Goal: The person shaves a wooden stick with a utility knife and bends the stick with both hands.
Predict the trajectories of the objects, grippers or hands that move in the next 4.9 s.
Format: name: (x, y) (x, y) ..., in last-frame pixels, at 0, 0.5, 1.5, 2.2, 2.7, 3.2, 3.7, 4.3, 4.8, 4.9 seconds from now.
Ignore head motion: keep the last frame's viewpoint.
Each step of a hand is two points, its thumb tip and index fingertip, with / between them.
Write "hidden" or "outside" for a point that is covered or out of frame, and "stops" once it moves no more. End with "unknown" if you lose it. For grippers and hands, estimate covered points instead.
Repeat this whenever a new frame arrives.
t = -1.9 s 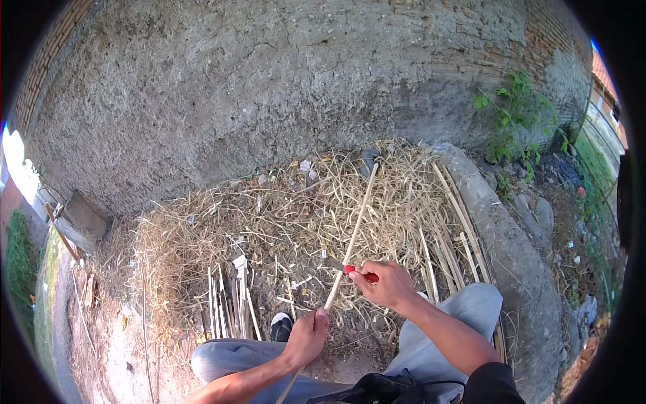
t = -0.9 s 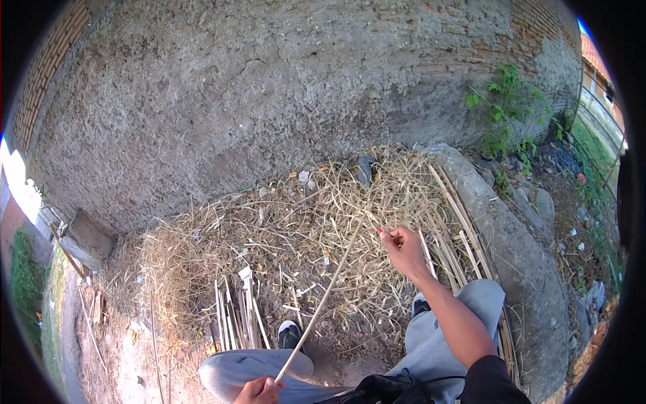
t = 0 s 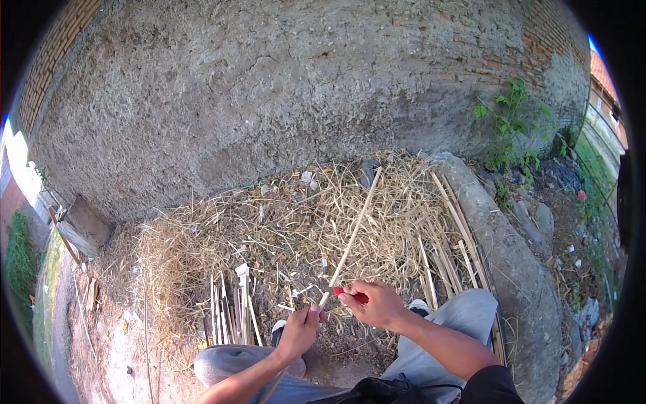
long thin wooden stick: (335, 276) (339, 286) (295, 298) (333, 275) (334, 282) (327, 286) (344, 281) (331, 290) (339, 276) (342, 271)
red utility knife: (350, 295) (365, 266) (378, 241) (366, 252) (351, 291) (339, 305) (365, 273) (387, 238) (367, 268) (361, 281)
left hand: (314, 306)/(322, 319) (314, 326)/(319, 340) (268, 369)/(276, 372) (317, 309)/(321, 310) (318, 319)/(320, 323) (312, 328)/(307, 325) (311, 348)/(307, 343) (290, 362)/(291, 361) (318, 325)/(322, 335) (320, 319)/(321, 330)
right hand: (342, 297)/(352, 296) (358, 271)/(366, 275) (381, 241)/(381, 251) (367, 254)/(368, 262) (344, 294)/(353, 295) (331, 308)/(342, 307) (363, 273)/(373, 277) (389, 241)/(390, 250) (365, 266)/(369, 273) (353, 285)/(362, 288)

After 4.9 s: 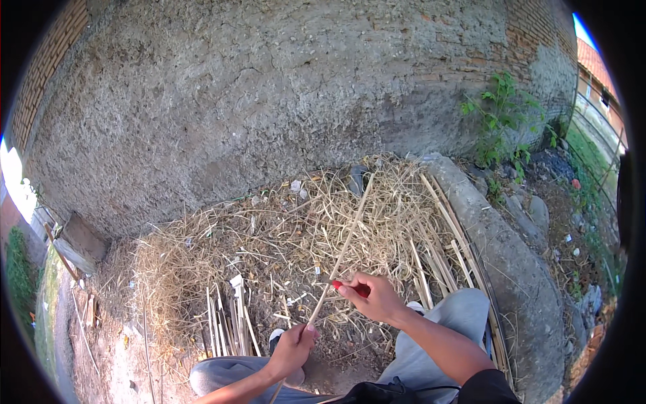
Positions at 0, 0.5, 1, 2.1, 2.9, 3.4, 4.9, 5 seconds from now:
long thin wooden stick: (331, 279) (325, 285) (318, 289) (323, 316) (305, 296) (322, 286) (318, 315) (318, 324)
red utility knife: (350, 288) (337, 306) (330, 307) (371, 254) (335, 291) (334, 306) (354, 267) (361, 262)
left hand: (311, 326)/(315, 337) (316, 325)/(312, 334) (310, 329)/(305, 339) (285, 388)/(279, 388) (292, 335)/(295, 349) (310, 320)/(314, 336) (281, 395)/(278, 401) (278, 399)/outside
right hand: (342, 292)/(351, 294) (329, 311)/(339, 306) (324, 312)/(333, 309) (363, 257)/(371, 260) (329, 293)/(339, 297) (326, 312)/(337, 308) (350, 267)/(358, 271) (357, 265)/(366, 269)

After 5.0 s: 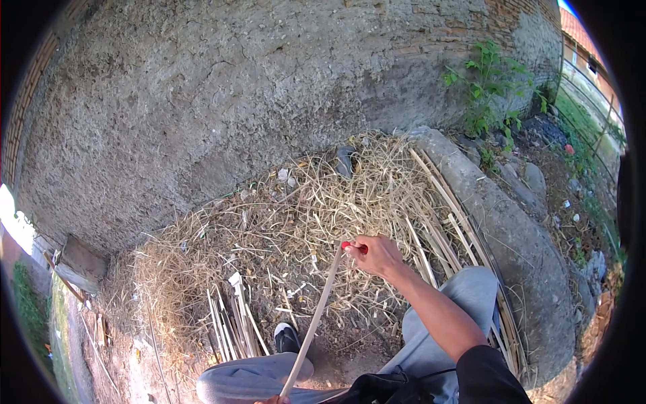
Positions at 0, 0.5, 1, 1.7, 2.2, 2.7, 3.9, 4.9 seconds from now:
long thin wooden stick: (316, 317) (292, 304) (316, 269) (345, 275) (339, 281) (318, 279) (315, 269) (314, 274)
red utility knife: (354, 247) (361, 267) (370, 235) (388, 225) (384, 223) (342, 270) (334, 282) (367, 270)
left hand: (285, 399)/(282, 403) (268, 386)/(271, 400) (301, 306)/(313, 323) (321, 312)/(339, 333) (325, 312)/(335, 319) (313, 294)/(325, 304) (307, 292)/(321, 299) (307, 295)/(321, 301)
right hand: (351, 251)/(360, 254) (359, 266)/(368, 265) (365, 222)/(366, 234) (367, 216)/(370, 214) (365, 212)/(366, 212) (338, 278)/(350, 267) (333, 285)/(328, 276) (372, 234)/(367, 247)

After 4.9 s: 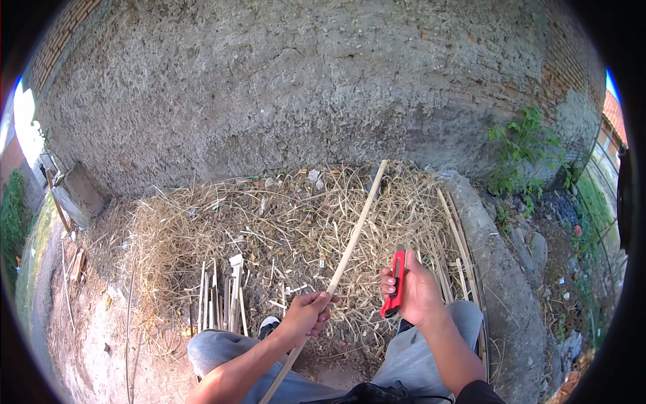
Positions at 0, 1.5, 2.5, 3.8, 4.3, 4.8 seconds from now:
red utility knife: (396, 283) (416, 272) (356, 288) (354, 285) stops
left hand: (326, 294)/(336, 303) (328, 297)/(338, 306) (327, 299)/(336, 306) (322, 310)/(329, 320) (320, 312)/(325, 321) (318, 313)/(323, 323)
right hand: (411, 251)/(401, 262) (409, 270)/(416, 251) (355, 293)/(353, 283) (348, 287)/(353, 287) (344, 286)/(351, 286) (344, 283)/(351, 282)

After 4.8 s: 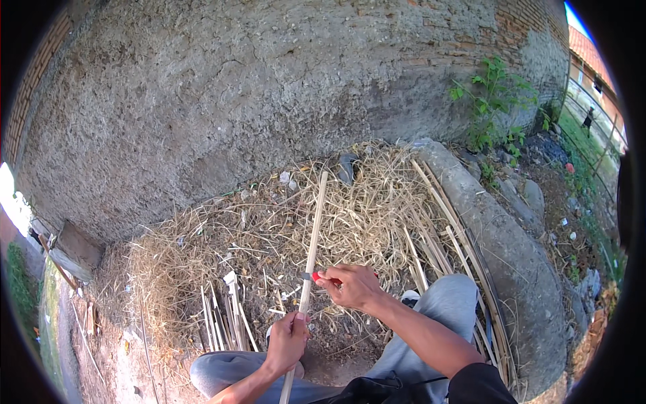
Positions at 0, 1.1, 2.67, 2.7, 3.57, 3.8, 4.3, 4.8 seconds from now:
long thin wooden stick: (307, 286) (318, 307) (318, 261) (317, 261) (329, 271) (328, 275) (325, 276) (318, 282)
red utility knife: (326, 279) (356, 247) (382, 219) (381, 219) (374, 229) (372, 231) (371, 235) (359, 233)
left hand: (301, 316)/(309, 325) (284, 381)/(289, 387) (298, 293)/(312, 303) (300, 289)/(314, 298) (309, 309)/(325, 317) (311, 308)/(326, 316) (312, 307)/(325, 316) (311, 307)/(322, 312)
right hand: (320, 283)/(327, 280) (357, 248)/(360, 252) (375, 199)/(377, 208) (375, 199)/(376, 207) (363, 212)/(364, 214) (361, 214)/(362, 217) (358, 219)/(360, 221) (348, 230)/(349, 231)

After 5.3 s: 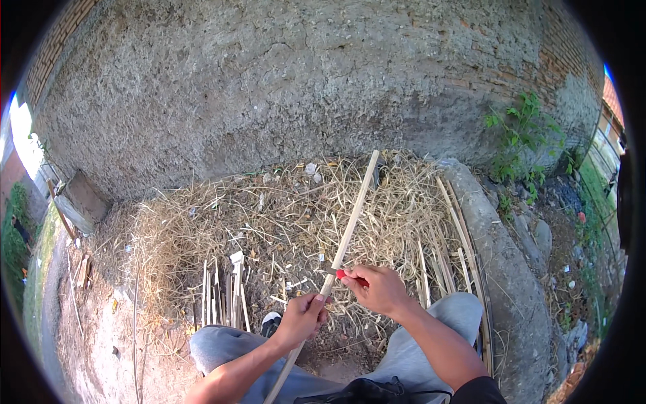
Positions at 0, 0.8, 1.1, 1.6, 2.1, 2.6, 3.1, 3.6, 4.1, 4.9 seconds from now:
long thin wooden stick: (334, 269) (328, 268) (323, 266) (330, 276) (338, 284) (333, 307) (296, 302) (309, 295) (311, 314) (299, 312)
red utility knife: (351, 278) (345, 285) (341, 282) (357, 260) (375, 246) (383, 243) (413, 280) (364, 250) (370, 252) (342, 270)
left hand: (322, 297)/(331, 303) (319, 299)/(323, 306) (314, 297)/(318, 305) (316, 314)/(317, 320) (302, 354)/(299, 362) (275, 382)/(273, 387) (247, 382)/(247, 393) (251, 377)/(251, 388) (255, 393)/(256, 399) (253, 390)/(254, 392)
right hand: (345, 280)/(353, 277) (338, 289)/(345, 287) (332, 285)/(340, 283) (351, 258)/(357, 258) (375, 252)/(376, 248) (383, 244)/(387, 249) (386, 282)/(387, 276) (358, 252)/(362, 252) (362, 252)/(367, 254) (336, 272)/(340, 274)

